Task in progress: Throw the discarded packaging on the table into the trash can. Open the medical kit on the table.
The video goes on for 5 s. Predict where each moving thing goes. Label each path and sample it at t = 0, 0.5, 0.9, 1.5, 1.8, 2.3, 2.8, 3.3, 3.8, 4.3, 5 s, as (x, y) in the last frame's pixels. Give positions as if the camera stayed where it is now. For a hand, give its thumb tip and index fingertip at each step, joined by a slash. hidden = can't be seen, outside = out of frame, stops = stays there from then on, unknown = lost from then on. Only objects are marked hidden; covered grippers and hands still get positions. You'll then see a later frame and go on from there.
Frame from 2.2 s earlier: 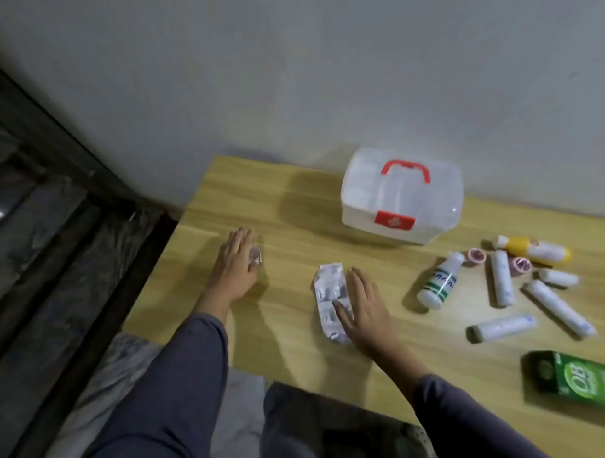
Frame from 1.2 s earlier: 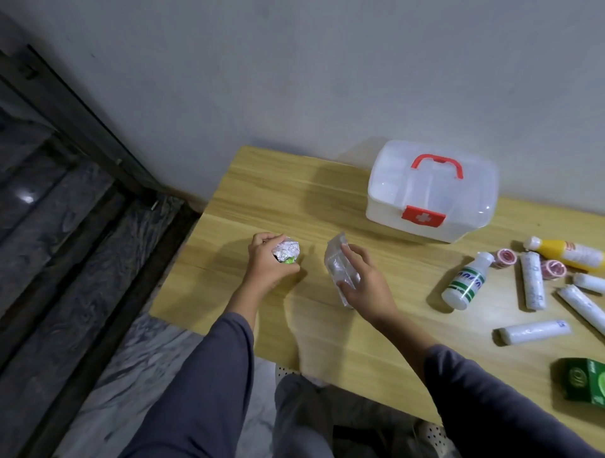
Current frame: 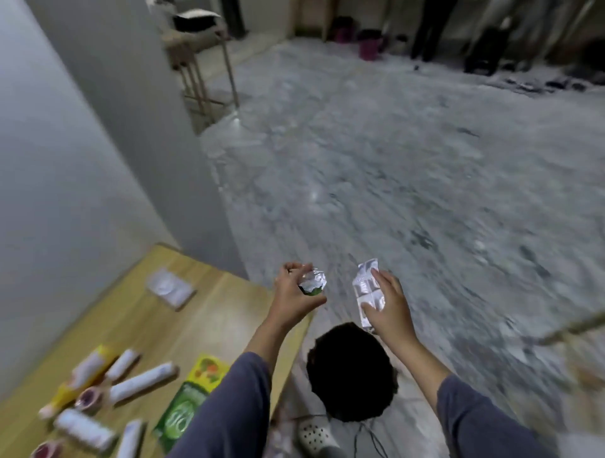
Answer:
crumpled silver and green foil wrapper: (313, 281) (370, 352) (349, 357) hidden hidden hidden hidden hidden hidden hidden hidden
silver foil blister pack: (369, 293) (396, 364) (376, 369) (350, 375) (350, 375) hidden hidden hidden hidden hidden hidden
left hand: (325, 299)/(315, 273) (375, 365)/(366, 343) (361, 366)/(344, 346) (381, 314)/(368, 281) (317, 267)/(297, 231) outside outside outside outside outside outside
right hand: (367, 304)/(371, 273) (397, 367)/(399, 345) (374, 371)/(382, 354) (401, 318)/(410, 299) (352, 262)/(359, 236) (45, 350)/(36, 313) outside outside outside outside outside

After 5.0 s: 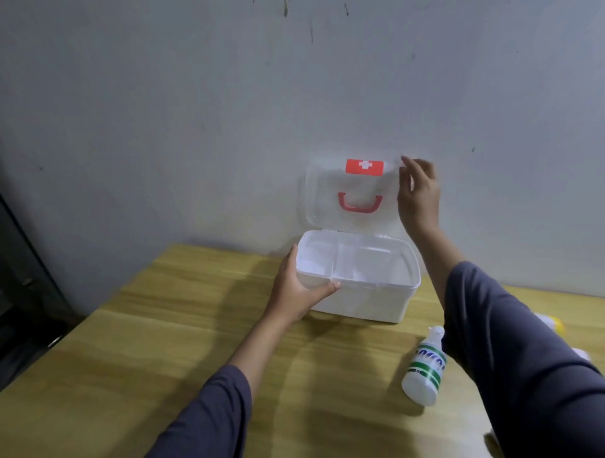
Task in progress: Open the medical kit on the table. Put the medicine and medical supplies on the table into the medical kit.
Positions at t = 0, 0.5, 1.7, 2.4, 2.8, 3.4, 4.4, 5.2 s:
translucent medical kit with red handle: (357, 250) (361, 265) stops
green and yellow medicine box: outside outside outside (548, 331) (413, 269) (397, 269) (369, 281) (391, 295)
left hand: (344, 282)/(306, 242) (340, 300)/(302, 255) (351, 298)/(300, 269) (335, 291)/(292, 261) (351, 290)/(311, 252) (351, 296)/(326, 251) (348, 294)/(317, 250) (353, 296)/(323, 248)
right hand: (403, 171)/(401, 161) (414, 206)/(408, 201) outside (499, 363)/(520, 295) (368, 284)/(379, 245) (388, 278)/(387, 242) (363, 287)/(357, 269) (585, 307)/(599, 292)

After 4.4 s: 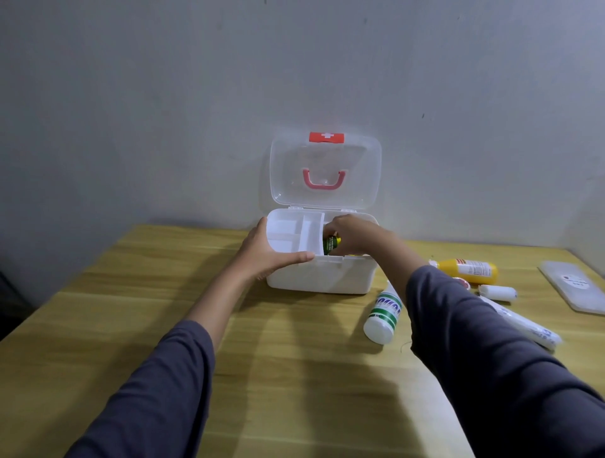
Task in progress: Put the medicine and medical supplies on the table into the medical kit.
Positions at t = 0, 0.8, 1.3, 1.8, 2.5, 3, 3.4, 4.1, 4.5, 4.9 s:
green and yellow medicine box: (333, 243) (352, 250) stops
flat translucent white packet: (574, 285) (574, 285) (562, 282) (489, 207) (340, 233) (334, 236) (334, 241) hidden hidden hidden
white bottle with green label: (384, 314) (384, 314) (384, 314) (384, 314) (384, 314) (384, 314) (384, 314) (400, 306) (421, 220) (343, 234)
right hand: (328, 251)/(323, 235) (513, 250)/(525, 238) (555, 293)/(592, 295) (492, 221)/(515, 212) (348, 247)/(347, 221) (332, 250)/(328, 221) (374, 250)/(374, 233) (385, 294)/(399, 295) (401, 226)/(426, 207) (330, 252)/(344, 228)

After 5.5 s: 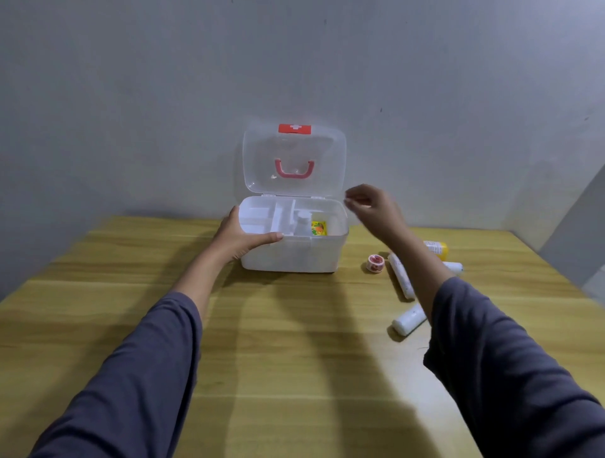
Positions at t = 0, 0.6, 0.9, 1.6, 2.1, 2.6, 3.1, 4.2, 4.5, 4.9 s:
yellow bottle with white cap: (432, 250) (421, 248) (384, 211) (323, 226) stops
long white bandage roll: (452, 289) (452, 289) (452, 289) (452, 289) (452, 289) (436, 277) (410, 315) (344, 182) (343, 193) (345, 193)
white bandage roll: (410, 319) (410, 319) (410, 319) (410, 319) (410, 319) (410, 319) (409, 338) (332, 199) (337, 206) (328, 203)
right hand: (344, 201)/(345, 196) (392, 242)/(393, 241) (385, 192)/(388, 186) (319, 218)/(321, 210) (324, 220)/(323, 210) (424, 269)/(430, 263) (396, 317)/(394, 297) (346, 166)/(344, 172) (339, 181)/(343, 185) (341, 182)/(343, 183)

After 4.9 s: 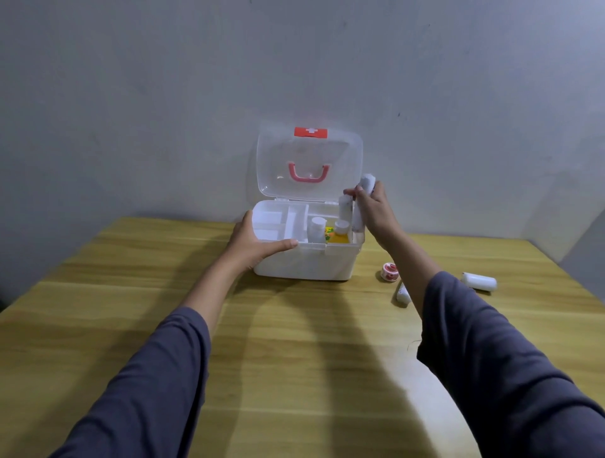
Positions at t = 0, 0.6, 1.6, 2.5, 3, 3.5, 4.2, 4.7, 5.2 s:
long white bandage roll: (362, 200) (352, 220) (354, 230) stops
white bandage roll: (345, 210) (333, 212) stops
white bandage roll: (404, 294) (404, 294) (404, 294) (404, 294) (402, 283) (403, 290) (306, 189) (261, 210) (269, 205)
short white bandage roll: (479, 281) (479, 281) hidden (415, 290) (408, 284) (407, 294) (318, 200) (269, 224) (268, 234)
left hand: (298, 242)/(268, 211) (300, 242)/(268, 212) (301, 242)/(267, 209) (302, 242)/(266, 211) (297, 242)/(267, 209) (301, 242)/(266, 211) (304, 240)/(269, 211) (296, 241)/(252, 210) (295, 241)/(255, 212)
right hand: (357, 188)/(359, 189) (349, 222)/(343, 211) (455, 273)/(461, 260) (411, 289)/(400, 266) (391, 291)/(397, 269) (384, 295)/(399, 280) (295, 202)/(311, 186) (260, 236)/(271, 207) (272, 226)/(276, 208)

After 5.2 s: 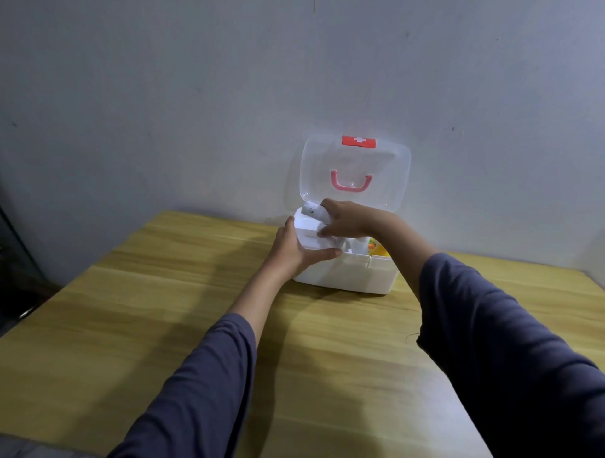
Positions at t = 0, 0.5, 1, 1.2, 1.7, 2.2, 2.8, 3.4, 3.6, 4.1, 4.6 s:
white bandage roll: (318, 212) (323, 200) (336, 228) (336, 233) stops
red and white tape roll: (439, 287) (439, 287) (439, 287) (439, 287) (439, 287) (439, 287) (434, 279) (435, 212) (362, 192) (306, 219) (305, 222)
red and white tape roll: hidden hidden hidden hidden hidden hidden (452, 291) (456, 223) (386, 193) (313, 209) (315, 219)
left hand: (336, 250)/(295, 217) (336, 249)/(299, 218) (337, 253)/(304, 221) (342, 254)/(306, 221) (345, 252)/(304, 218) (348, 252)/(305, 221) (344, 252)/(309, 219) (346, 252)/(309, 217) (348, 253)/(308, 219) (335, 254)/(301, 222) (339, 255)/(309, 224)
right hand: (314, 233)/(319, 215) (318, 203)/(321, 211) (324, 224)/(339, 211) (324, 228)/(336, 215) (330, 230)/(339, 220) (433, 246)/(437, 237) (422, 285)/(434, 262) (428, 213)/(427, 206) (353, 196)/(353, 185) (299, 224)/(306, 212) (312, 224)/(312, 218)

